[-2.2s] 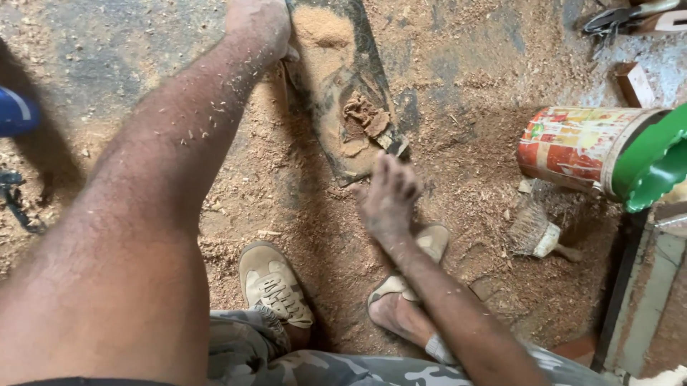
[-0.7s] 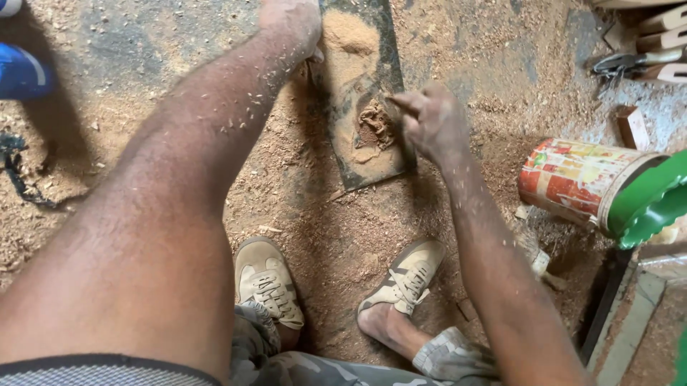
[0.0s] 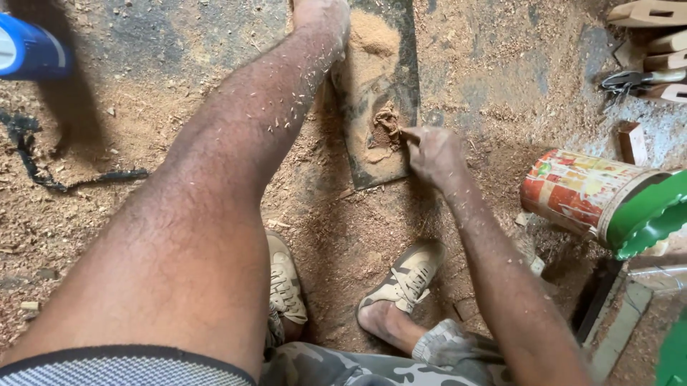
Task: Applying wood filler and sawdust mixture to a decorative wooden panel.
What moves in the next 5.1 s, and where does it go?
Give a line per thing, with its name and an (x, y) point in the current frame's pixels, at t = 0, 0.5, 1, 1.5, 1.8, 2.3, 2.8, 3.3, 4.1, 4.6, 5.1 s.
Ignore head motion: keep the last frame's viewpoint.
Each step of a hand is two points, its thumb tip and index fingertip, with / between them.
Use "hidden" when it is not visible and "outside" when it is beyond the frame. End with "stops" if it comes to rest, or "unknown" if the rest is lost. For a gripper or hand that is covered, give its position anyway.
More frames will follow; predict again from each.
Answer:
small flat putty scraper: (406, 134) (396, 142) (403, 104) (384, 148) (379, 136) (376, 144) (378, 152) (386, 113) (386, 133) (395, 98) (379, 123)
lump of brown wood filler and sawdust paste: (386, 121) (382, 122) (384, 107) (381, 123) (380, 117) (376, 124) (374, 126) (370, 120) (371, 118) (381, 97) (372, 103)
right hand: (416, 139)/(413, 141) (397, 144)/(399, 143) (405, 109)/(404, 103) (394, 162)/(384, 155) (385, 139)/(377, 126) (379, 151)/(375, 150) (382, 176)/(375, 158) (402, 113)/(385, 104) (386, 135)/(396, 132) (397, 105)/(394, 93) (387, 148)/(376, 135)

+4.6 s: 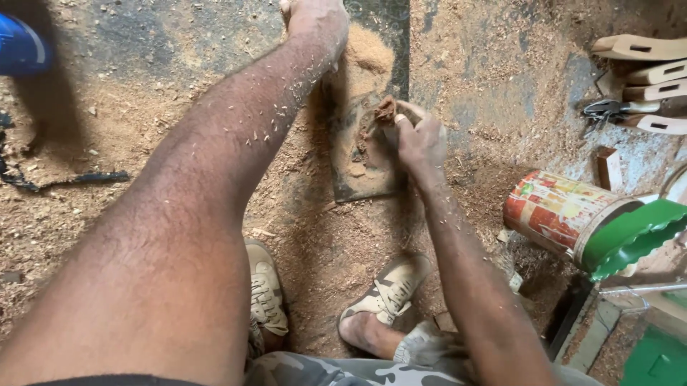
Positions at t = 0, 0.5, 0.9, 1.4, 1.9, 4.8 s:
small flat putty scraper: (401, 116) (384, 140) (368, 135) (378, 144) (381, 154) (378, 102)
lump of brown wood filler and sawdust paste: (384, 112) (377, 118) (373, 112) (375, 124) (377, 125) (369, 111)
right hand: (403, 123)/(401, 111) (390, 166)/(380, 152) (380, 131)/(363, 123) (391, 150)/(375, 148) (381, 173)/(375, 159) (383, 94)/(376, 96)

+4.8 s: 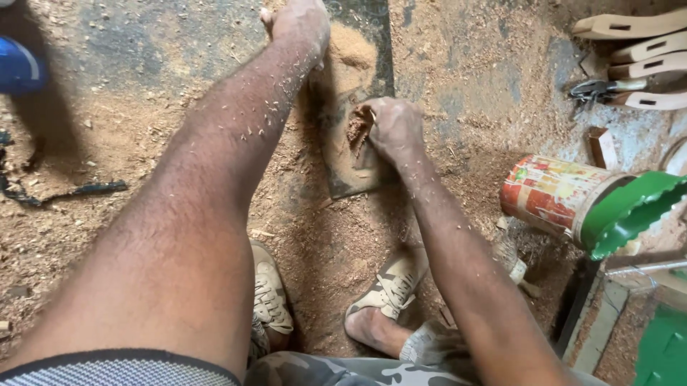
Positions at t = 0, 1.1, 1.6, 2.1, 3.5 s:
small flat putty scraper: (366, 116) (387, 135) (356, 167) (385, 141) (356, 112)
lump of brown wood filler and sawdust paste: (359, 124) (375, 128) (367, 133) (365, 133) (352, 119)
right hand: (371, 108)/(364, 110) (389, 133)/(383, 127) (358, 177)/(353, 166) (385, 141)/(386, 144) (371, 125)/(371, 112)

